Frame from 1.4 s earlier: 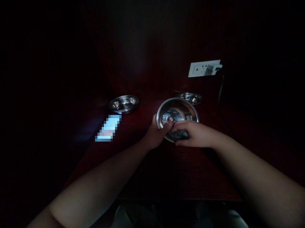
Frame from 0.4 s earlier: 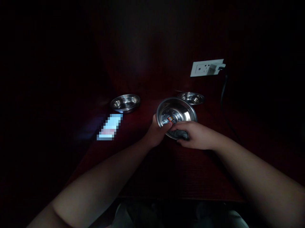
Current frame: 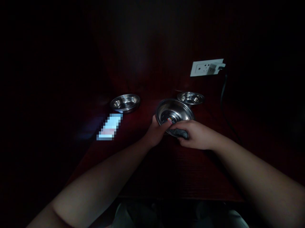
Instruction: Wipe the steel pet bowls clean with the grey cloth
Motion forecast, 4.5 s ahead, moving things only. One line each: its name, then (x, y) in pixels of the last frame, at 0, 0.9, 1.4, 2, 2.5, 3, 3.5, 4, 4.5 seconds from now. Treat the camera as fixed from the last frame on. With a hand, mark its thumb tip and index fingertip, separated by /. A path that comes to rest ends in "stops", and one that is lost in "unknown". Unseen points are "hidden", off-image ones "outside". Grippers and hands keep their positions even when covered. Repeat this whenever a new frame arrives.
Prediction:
steel pet bowl: (174, 117) (174, 116) (172, 117) (163, 111) (169, 113) (172, 115) (179, 122) (184, 130) (188, 134)
grey cloth: (178, 133) (189, 123) (184, 129) (177, 113) (186, 103) (189, 104) (192, 101) (188, 104) (182, 110)
left hand: (172, 121)/(164, 115) (162, 112)/(163, 111) (161, 112)/(169, 116) (155, 114)/(156, 109) (157, 118)/(159, 113) (158, 117)/(161, 116) (165, 118)/(167, 111) (171, 122)/(174, 115) (169, 119)/(180, 118)
right hand: (181, 138)/(170, 135) (182, 123)/(174, 118) (179, 129)/(168, 125) (182, 119)/(175, 115) (191, 111)/(186, 99) (188, 112)/(189, 98) (194, 108)/(187, 104) (190, 111)/(185, 100) (185, 116)/(179, 104)

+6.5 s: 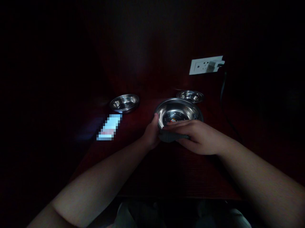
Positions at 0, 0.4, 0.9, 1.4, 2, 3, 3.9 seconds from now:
steel pet bowl: (178, 118) (168, 112) (167, 113) (172, 117) (180, 125) (186, 131) (189, 131)
grey cloth: (173, 136) (174, 130) (179, 114) (185, 104) (187, 102) (179, 109) (172, 119)
left hand: (157, 112)/(172, 116) (149, 112)/(161, 112) (150, 110)/(157, 110) (154, 112)/(161, 110) (161, 115)/(169, 114) (167, 117)/(174, 115) (164, 117)/(178, 117)
right hand: (178, 138)/(162, 136) (177, 133)/(165, 128) (182, 119)/(176, 110) (188, 111)/(183, 101) (191, 108)/(184, 104) (183, 115)/(177, 105) (176, 124)/(166, 115)

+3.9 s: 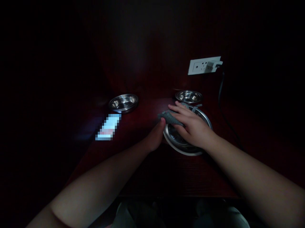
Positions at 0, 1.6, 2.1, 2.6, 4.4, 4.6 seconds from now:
steel pet bowl: (187, 130) (171, 113) (167, 112) (169, 113) (175, 115) (173, 114)
grey cloth: (171, 118) (172, 129) (176, 120) (181, 113) (171, 129) (170, 128)
left hand: (163, 117)/(176, 117) (153, 111)/(158, 111) (151, 110)/(154, 109) (153, 111)/(156, 109) (158, 112)/(160, 108) (156, 112)/(159, 108)
right hand: (175, 124)/(165, 115) (176, 134)/(173, 135) (180, 126)/(175, 124) (184, 118)/(180, 114) (173, 140)/(175, 135) (176, 137)/(176, 135)

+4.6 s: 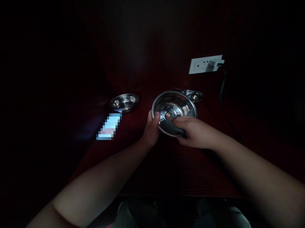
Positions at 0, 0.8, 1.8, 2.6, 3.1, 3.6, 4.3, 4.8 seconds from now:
steel pet bowl: (174, 113) (178, 113) (176, 117) (178, 117) (178, 118) (174, 116) (172, 117) (174, 118)
grey cloth: (171, 127) (205, 101) (197, 99) (191, 96) (189, 95) (189, 98) stops
right hand: (178, 137)/(177, 134) (199, 104)/(193, 113) (193, 101)/(190, 107) (192, 102)/(192, 112) (191, 103)/(191, 112) (189, 111)/(188, 100) (192, 114)/(184, 99) (193, 113)/(187, 92)

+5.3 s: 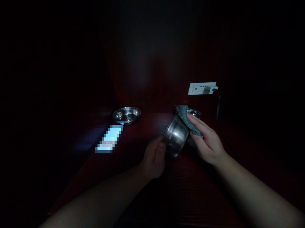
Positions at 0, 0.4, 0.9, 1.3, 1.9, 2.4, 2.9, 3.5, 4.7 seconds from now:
steel pet bowl: (176, 136) (175, 136) (172, 136) (169, 134) (168, 133) (172, 134) (164, 130) (160, 122) (176, 133)
grey cloth: (187, 120) (184, 122) (180, 124) (176, 124) (170, 125) (175, 125) (166, 126) (171, 122) (190, 115)
left hand: (163, 142)/(175, 146) (164, 140)/(177, 141) (163, 139)/(176, 139) (160, 134)/(172, 131) (159, 130)/(169, 127) (173, 134)/(178, 130) (160, 126)/(165, 121) (147, 121)/(157, 117) (164, 133)/(173, 130)
right hand: (191, 133)/(187, 115) (188, 136)/(183, 116) (184, 139)/(178, 118) (180, 140)/(175, 118) (176, 142)/(168, 123) (181, 140)/(172, 122) (175, 143)/(164, 128) (179, 138)/(170, 124) (191, 121)/(187, 113)

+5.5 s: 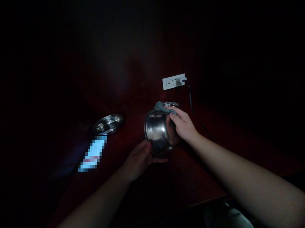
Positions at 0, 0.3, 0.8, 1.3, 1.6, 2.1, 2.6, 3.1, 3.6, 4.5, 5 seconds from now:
steel pet bowl: (161, 132) (161, 131) (161, 130) (156, 130) (152, 129) (146, 129) (139, 126) (134, 123) (134, 121) (161, 122) (161, 123)
grey cloth: (163, 108) (163, 108) (162, 107) (151, 118) (149, 121) (148, 123) (148, 124) (150, 124) (156, 124) (176, 132) (176, 129)
left hand: (151, 141)/(162, 139) (153, 144)/(165, 140) (158, 147)/(168, 144) (155, 142)/(163, 138) (153, 138)/(160, 136) (144, 133)/(151, 129) (138, 130)/(145, 124) (134, 130)/(142, 126) (133, 131)/(141, 126) (155, 146)/(164, 141) (153, 144)/(160, 143)
right hand: (169, 114)/(163, 108) (170, 114)/(163, 106) (169, 116)/(161, 106) (162, 130)/(150, 116) (162, 134)/(147, 122) (161, 136)/(145, 127) (160, 136)/(146, 126) (160, 134)/(147, 123) (160, 128)/(151, 117) (169, 113)/(165, 115) (172, 111)/(169, 116)

